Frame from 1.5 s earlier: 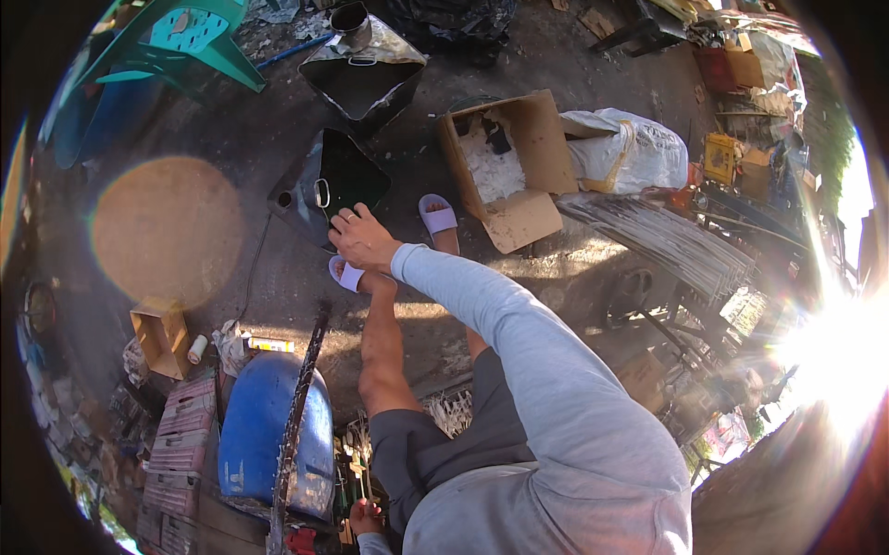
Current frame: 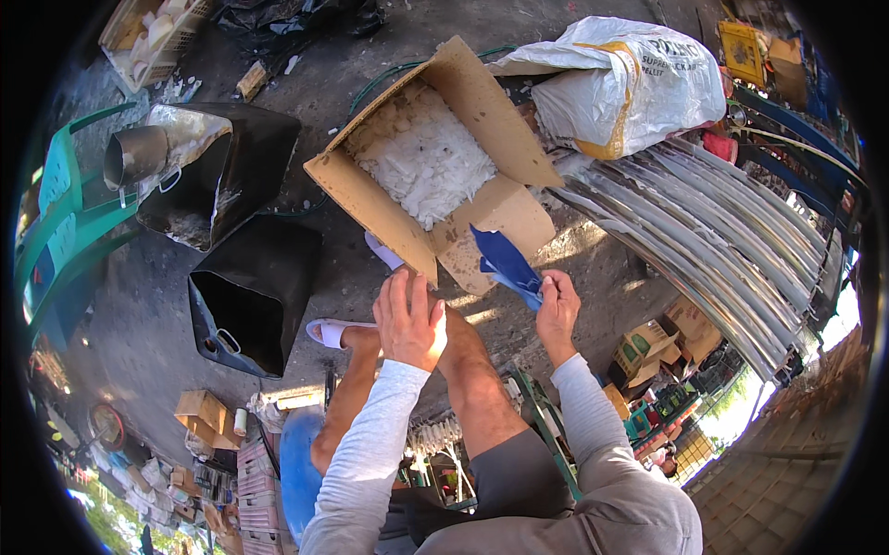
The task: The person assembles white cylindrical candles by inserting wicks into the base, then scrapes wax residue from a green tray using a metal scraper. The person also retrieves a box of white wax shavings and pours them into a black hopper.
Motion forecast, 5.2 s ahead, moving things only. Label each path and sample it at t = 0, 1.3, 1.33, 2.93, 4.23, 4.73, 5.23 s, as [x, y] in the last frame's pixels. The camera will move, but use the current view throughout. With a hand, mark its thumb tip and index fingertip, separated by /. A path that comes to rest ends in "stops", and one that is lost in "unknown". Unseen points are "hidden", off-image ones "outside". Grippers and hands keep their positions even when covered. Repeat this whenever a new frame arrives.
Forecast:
open cardboard box: [431, 164] [451, 276] [459, 287] [405, 434] [393, 415] [383, 400] [359, 408]
white wax shavings: [426, 157] [446, 273] [450, 283] [379, 419] [354, 387] [350, 378] [335, 394]
left hand: [440, 306]/[415, 274] [420, 308]/[401, 268] [421, 319]/[401, 273] [346, 417]/[355, 380] [314, 393]/[343, 380] [318, 395]/[344, 381] [303, 398]/[329, 387]
right hand: [548, 283]/[544, 284] [555, 243]/[552, 206] [559, 253]/[560, 210] [328, 300]/[333, 255] [291, 272]/[320, 233] [301, 266]/[321, 220] [261, 270]/[283, 212]

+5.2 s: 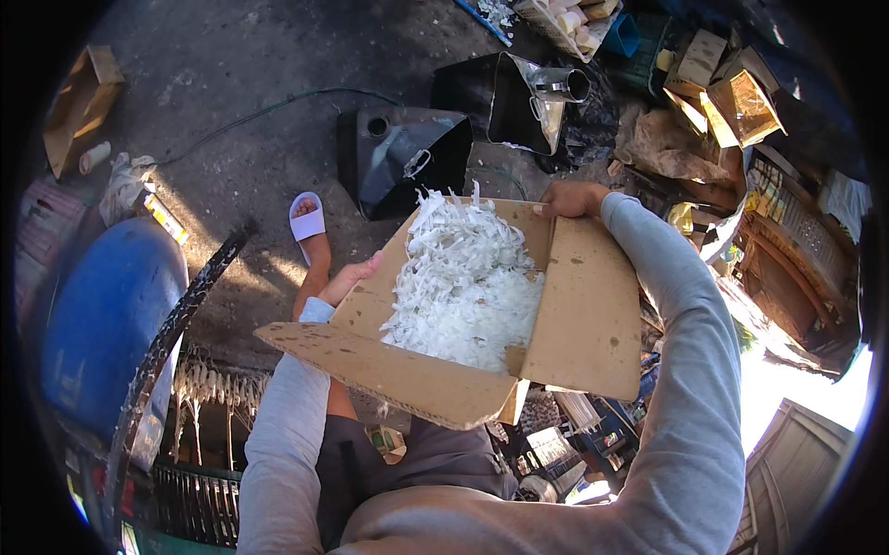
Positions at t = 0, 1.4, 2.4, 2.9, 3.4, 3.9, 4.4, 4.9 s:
open cardboard box: [472, 305] [477, 308] [481, 311] [479, 305] [484, 299] [489, 304] [497, 291] [486, 292]
white wax shavings: [463, 284] [467, 285] [472, 280] [475, 280] [477, 278] [489, 293] [489, 284] [491, 292]
left hand: [379, 254]/[398, 269] [386, 256]/[406, 268] [394, 255]/[413, 265] [393, 259]/[414, 268] [395, 256]/[418, 265] [403, 265]/[425, 276] [395, 254]/[418, 264] [392, 254]/[416, 263]
right hand: [537, 218]/[547, 216] [532, 206]/[550, 209] [538, 210]/[554, 210] [537, 204]/[554, 204] [538, 205]/[554, 203] [545, 207]/[564, 205] [540, 198]/[556, 193] [535, 191]/[552, 187]

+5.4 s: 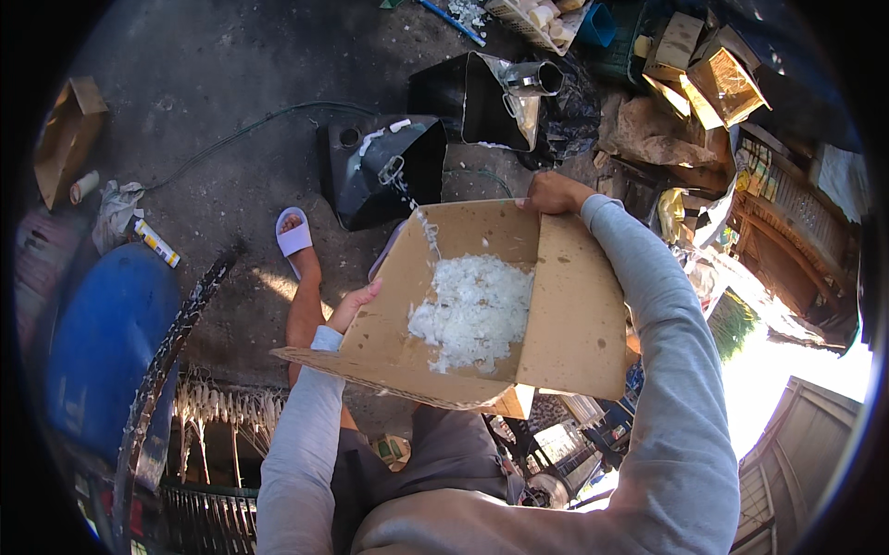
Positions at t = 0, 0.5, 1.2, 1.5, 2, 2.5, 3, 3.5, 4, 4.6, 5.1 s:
open cardboard box: [475, 302] [499, 309] [527, 311] [515, 309] [512, 314] [532, 330] [499, 322] [459, 358] [408, 331] [386, 322] [384, 299]
white wax shavings: [475, 308] [469, 282] [517, 291] [473, 286] [466, 287] [476, 320] [469, 299] [450, 328] [405, 285] [391, 266] [394, 245]
left hand: [380, 280]/[399, 282] [429, 340]/[420, 274] [459, 346]/[452, 279] [445, 348]/[433, 282] [447, 356]/[433, 292] [451, 366]/[456, 301] [423, 345]/[423, 278] [362, 362]/[366, 308] [252, 222]/[325, 231] [229, 152]/[263, 189] [250, 131]/[246, 152]
right hand: [518, 207]/[535, 201] [501, 269]/[516, 252] [459, 241]/[466, 230] [486, 280]/[502, 267] [476, 290]/[499, 287] [498, 244]/[503, 243] [538, 265]/[559, 232] [492, 265]/[477, 242] [459, 268]/[444, 255] [446, 278]/[430, 267] [469, 274]/[438, 249]

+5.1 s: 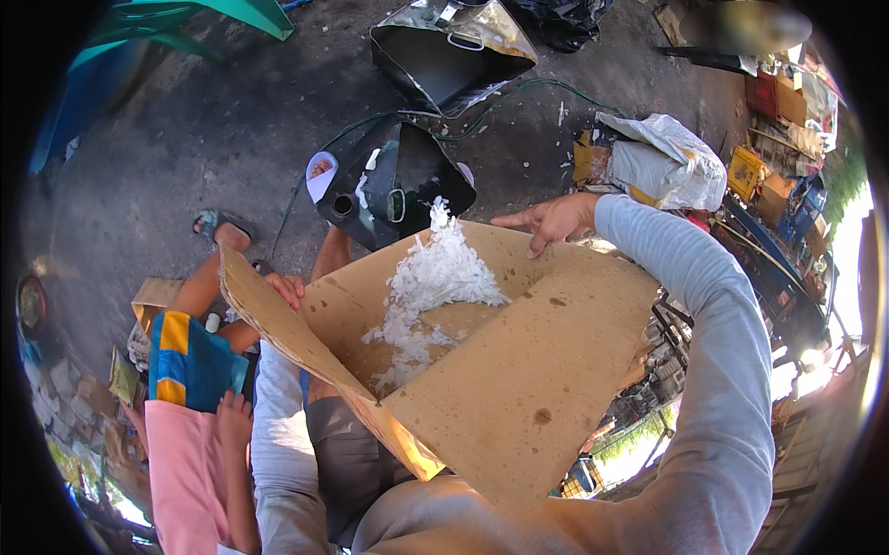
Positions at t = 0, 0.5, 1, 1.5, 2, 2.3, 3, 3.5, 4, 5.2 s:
open cardboard box: [444, 340] [390, 318] [359, 281] [364, 288] [378, 289] [374, 286] [383, 287] [574, 334] [683, 276] [683, 276]
white wax shavings: [435, 284] [417, 261] [402, 235] [404, 234] [410, 230] [405, 217] [495, 311] [544, 363] [645, 240] [645, 240]
left hand: [265, 300]/[278, 302] [257, 279]/[290, 285] [302, 344]/[292, 287] [299, 334]/[310, 305] [315, 340]/[318, 311] [307, 335]/[315, 306] [315, 335]/[324, 305] [433, 407]/[444, 392] [473, 299]/[482, 279] [389, 184]/[356, 175]
right hand: [530, 258]/[498, 232] [621, 268]/[571, 203] [558, 218]/[549, 181] [565, 196]/[551, 180] [568, 193]/[551, 178] [564, 178]/[547, 163] [557, 170]/[547, 163] [658, 271]/[636, 253] [626, 292]/[607, 286] [496, 373]/[493, 369]

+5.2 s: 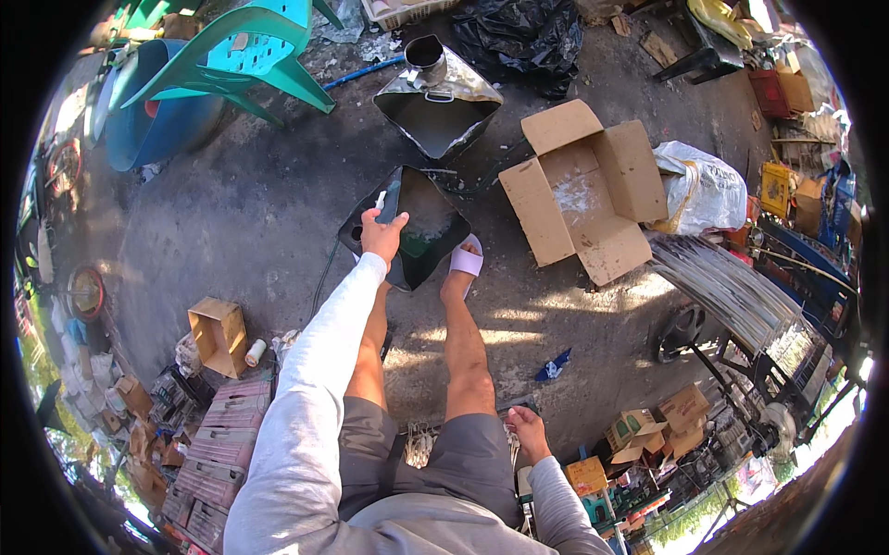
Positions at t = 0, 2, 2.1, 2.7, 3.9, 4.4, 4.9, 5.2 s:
left hand: [398, 217]/[374, 211] [406, 278]/[397, 247] [463, 279]/[455, 247] [716, 501]/[723, 486] [681, 418]/[683, 412] [635, 471]/[636, 466] [590, 490]/[593, 483] [570, 496]/[573, 490]
right hand: [510, 411]/[510, 409] [529, 441]/[512, 439] [545, 446]/[528, 442] [691, 452]/[677, 438] [617, 486]/[617, 485] [558, 484]/[563, 481] [519, 504]/[520, 502] [505, 522]/[505, 519]

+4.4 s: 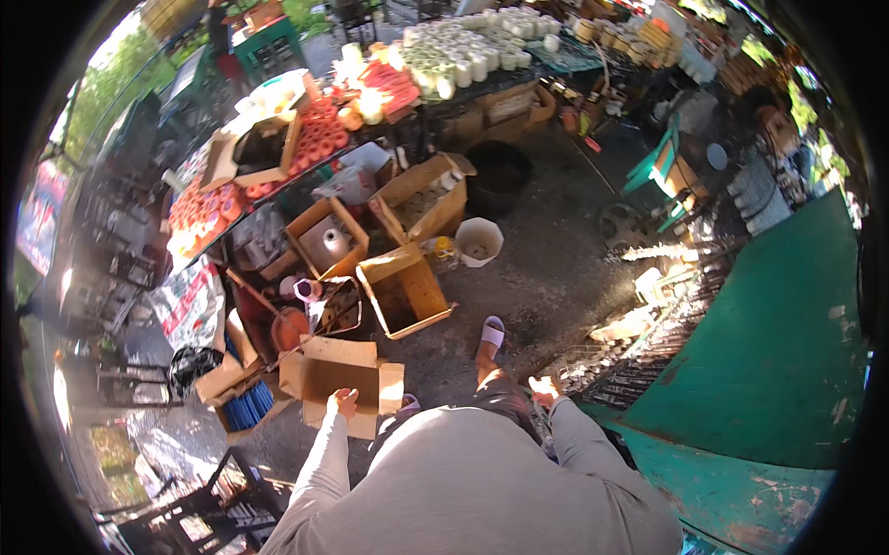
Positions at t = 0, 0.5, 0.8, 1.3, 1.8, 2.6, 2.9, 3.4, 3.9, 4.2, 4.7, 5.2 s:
white cylindrical candle: [551, 43] [551, 43] [551, 43] [551, 43] [551, 43] [549, 49] [550, 46] [531, 33] stops
metal scraper: hidden hidden hidden [563, 43] [563, 43] [575, 63] [572, 50] stops
left hand: [355, 389]/[350, 388] [418, 317]/[408, 319] [440, 277]/[429, 281] [501, 162]/[489, 168] [540, 101]/[527, 101] [558, 56]/[543, 45] [555, 51]/[546, 41] [535, 37]/[530, 30] [541, 41]/[534, 34] [556, 67]/[547, 65] [566, 60]/[558, 59] [576, 48]/[569, 49]
right hand: [529, 377]/[532, 393] [569, 312]/[572, 322] [572, 244]/[572, 252] [585, 127]/[588, 133] [559, 57]/[561, 55] [583, 67]/[586, 71] [573, 60]/[575, 56] [577, 61]/[575, 59] [571, 58]/[571, 53] [561, 59]/[564, 55] [562, 58]/[564, 59] [564, 33]/[563, 35]

